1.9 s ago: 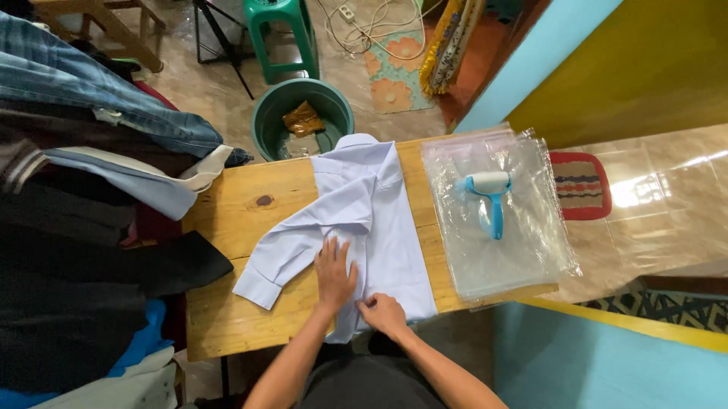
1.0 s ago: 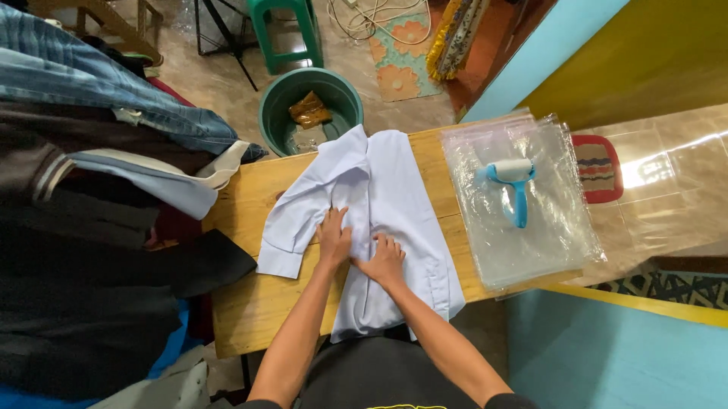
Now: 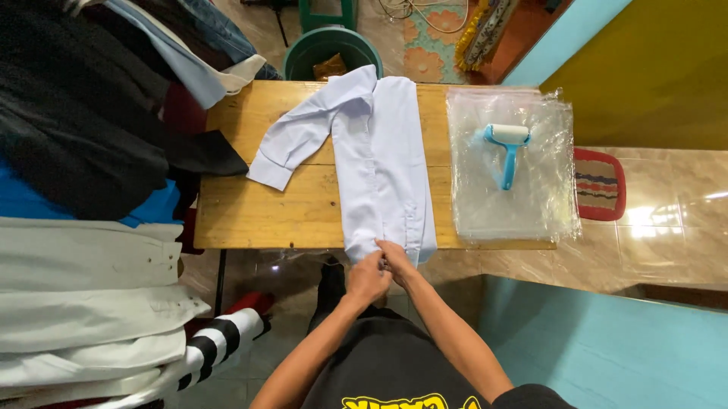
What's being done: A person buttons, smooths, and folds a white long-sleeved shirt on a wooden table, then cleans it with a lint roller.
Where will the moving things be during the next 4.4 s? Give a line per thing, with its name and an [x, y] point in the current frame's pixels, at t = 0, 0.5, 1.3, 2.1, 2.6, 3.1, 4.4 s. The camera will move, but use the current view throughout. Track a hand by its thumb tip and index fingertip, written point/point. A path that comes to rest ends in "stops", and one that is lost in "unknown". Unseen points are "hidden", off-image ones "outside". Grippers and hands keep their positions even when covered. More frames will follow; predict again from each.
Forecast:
left hand: [388, 273]/[386, 256] [352, 266]/[352, 259] [343, 235]/[334, 234] [335, 237]/[333, 237] [337, 228]/[326, 228] [340, 253]/[330, 256] [374, 254]/[374, 241]
right hand: [377, 240]/[378, 244] [359, 253]/[358, 255] [373, 262]/[383, 262] [360, 277]/[360, 283] [374, 236]/[379, 217] [373, 260]/[373, 236] [390, 203]/[366, 215]

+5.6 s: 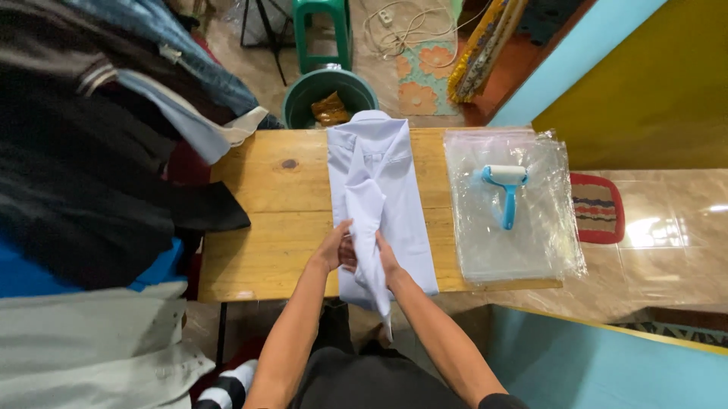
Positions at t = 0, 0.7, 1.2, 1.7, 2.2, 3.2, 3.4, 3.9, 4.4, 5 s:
white long-sleeved shirt: [378, 211] [378, 206] [377, 207] [379, 201] [377, 199] [382, 204] [382, 202] [380, 196] [371, 195] [371, 202]
left hand: [352, 220]/[357, 235] [360, 150]/[344, 160] [344, 161]/[342, 160] [341, 135]/[337, 141] [338, 136]/[334, 137] [341, 134]/[339, 139] [342, 134]/[336, 138] [361, 164]/[357, 138] [362, 144]/[347, 116] [353, 260]/[348, 254]
right hand: [377, 229]/[348, 236] [361, 217]/[369, 220] [389, 220]/[415, 211] [356, 218]/[360, 215] [335, 225]/[343, 230] [391, 195]/[399, 199] [394, 197]/[405, 195] [346, 218]/[359, 192] [351, 223]/[365, 202] [388, 261]/[389, 261]

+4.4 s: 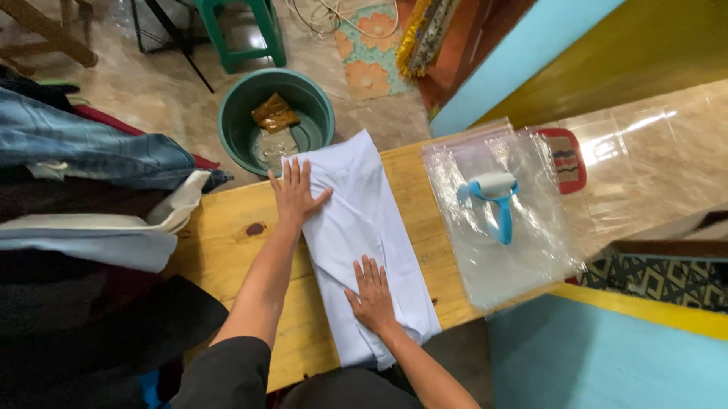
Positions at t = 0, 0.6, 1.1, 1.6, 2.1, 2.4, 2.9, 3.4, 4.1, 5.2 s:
white long-sleeved shirt: [358, 250] [356, 247] [362, 261] [365, 266] [360, 259] [363, 267] [362, 264] [359, 257] [352, 249] [355, 250]
left hand: [333, 191]/[307, 161] [354, 318]/[347, 312] [371, 322]/[346, 314] [359, 334]/[350, 326] [362, 363]/[344, 346] [358, 368]/[342, 351] [356, 374]/[341, 358] [353, 302]/[346, 285] [332, 203]/[321, 182] [338, 205]/[326, 182]
right hand: [345, 289]/[354, 261] [392, 310]/[391, 306] [394, 307]/[385, 297] [386, 345]/[386, 323] [383, 349]/[387, 332] [387, 361]/[390, 342] [408, 345]/[409, 341] [387, 281]/[385, 270] [385, 223]/[381, 229] [372, 220]/[371, 212]

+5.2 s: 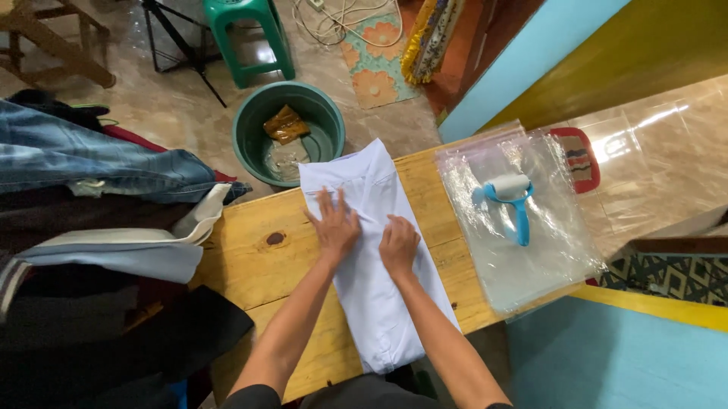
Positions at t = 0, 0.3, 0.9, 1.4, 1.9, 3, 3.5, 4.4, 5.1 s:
white long-sleeved shirt: [373, 256] [372, 253] [380, 266] [379, 272] [379, 272] [375, 267] [371, 267] [373, 260] [376, 261]
blue-handled lint roller: [515, 201] [515, 201] [515, 201] [515, 201] [456, 217] [399, 226] [392, 179] [313, 267] [367, 315]
left hand: [355, 212]/[342, 189] [365, 223]/[350, 198] [377, 266]/[359, 239] [394, 284]/[371, 262] [437, 266]/[406, 249] [406, 244]/[402, 240] [396, 199]/[394, 195] [317, 283]/[321, 280] [376, 336]/[377, 330]
right hand: [390, 226]/[388, 218] [365, 252]/[379, 227] [378, 299]/[393, 273] [498, 239]/[532, 221] [455, 257]/[462, 249] [373, 313]/[382, 280] [375, 315]/[379, 281] [347, 238]/[356, 208] [431, 363]/[424, 346]

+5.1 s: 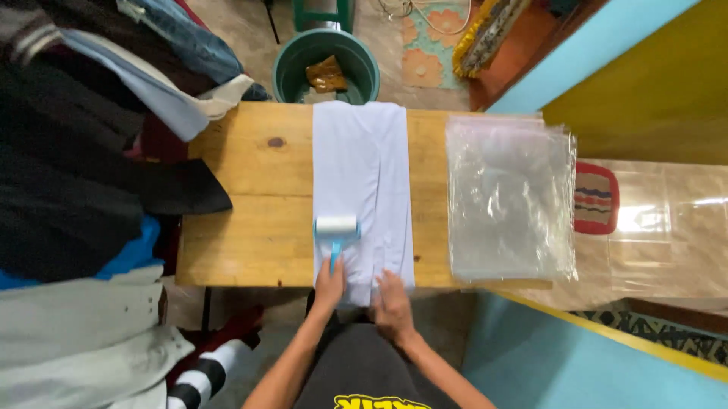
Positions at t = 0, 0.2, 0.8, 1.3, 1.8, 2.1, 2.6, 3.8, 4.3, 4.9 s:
white long-sleeved shirt: [363, 199] [363, 199] [361, 209] [365, 223] [372, 253] [370, 216] [368, 214] [369, 213] [370, 203] [372, 185]
blue-handled lint roller: [337, 239] [325, 291] [252, 234] stops
left hand: [338, 259]/[342, 258] [317, 309]/[322, 314] [251, 279]/[235, 286] [336, 296]/[332, 298] [335, 346]/[338, 311] [316, 225]/[327, 235] [342, 250]/[339, 241] [340, 252]/[341, 234] [349, 235]/[354, 226] [341, 144]/[320, 141]
right hand: [378, 295]/[377, 278] [422, 282]/[424, 277] [394, 291]/[397, 289] [398, 303]/[404, 320] [424, 355]/[434, 363] [423, 221]/[411, 241] [394, 241]/[405, 233] [394, 247]/[395, 235] [408, 241]/[400, 234] [409, 161]/[421, 167]

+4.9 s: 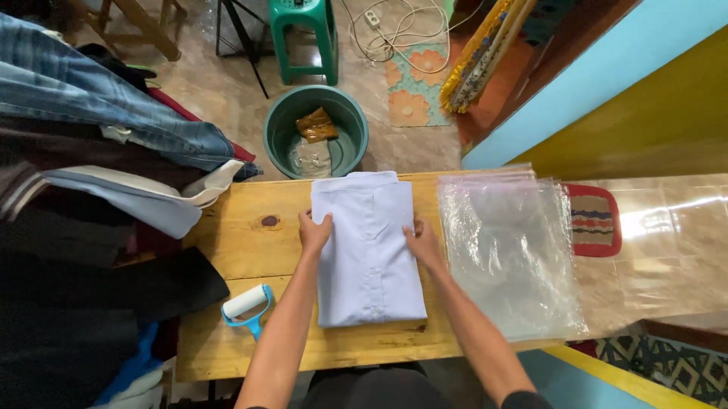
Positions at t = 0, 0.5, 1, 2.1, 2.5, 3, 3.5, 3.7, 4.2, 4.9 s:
white long-sleeved shirt: [366, 250] [362, 255] [362, 264] [379, 173] [375, 267] [362, 273] [366, 280] [373, 278] stops
left hand: [331, 215]/[311, 211] [326, 306]/[313, 298] [333, 341]/[326, 329] [298, 226]/[283, 205] [334, 322]/[321, 315] [326, 331]/[303, 323] [321, 254]/[296, 249] [321, 247]/[312, 241] [354, 238]/[343, 237] [345, 232]/[330, 219]
right hand: [401, 228]/[413, 231] [408, 312]/[411, 323] [405, 334]/[406, 329] [477, 230]/[466, 242] [413, 332]/[414, 337] [410, 327]/[427, 325] [414, 254]/[425, 253] [422, 246]/[430, 241] [427, 236]/[423, 233] [417, 234]/[421, 235]

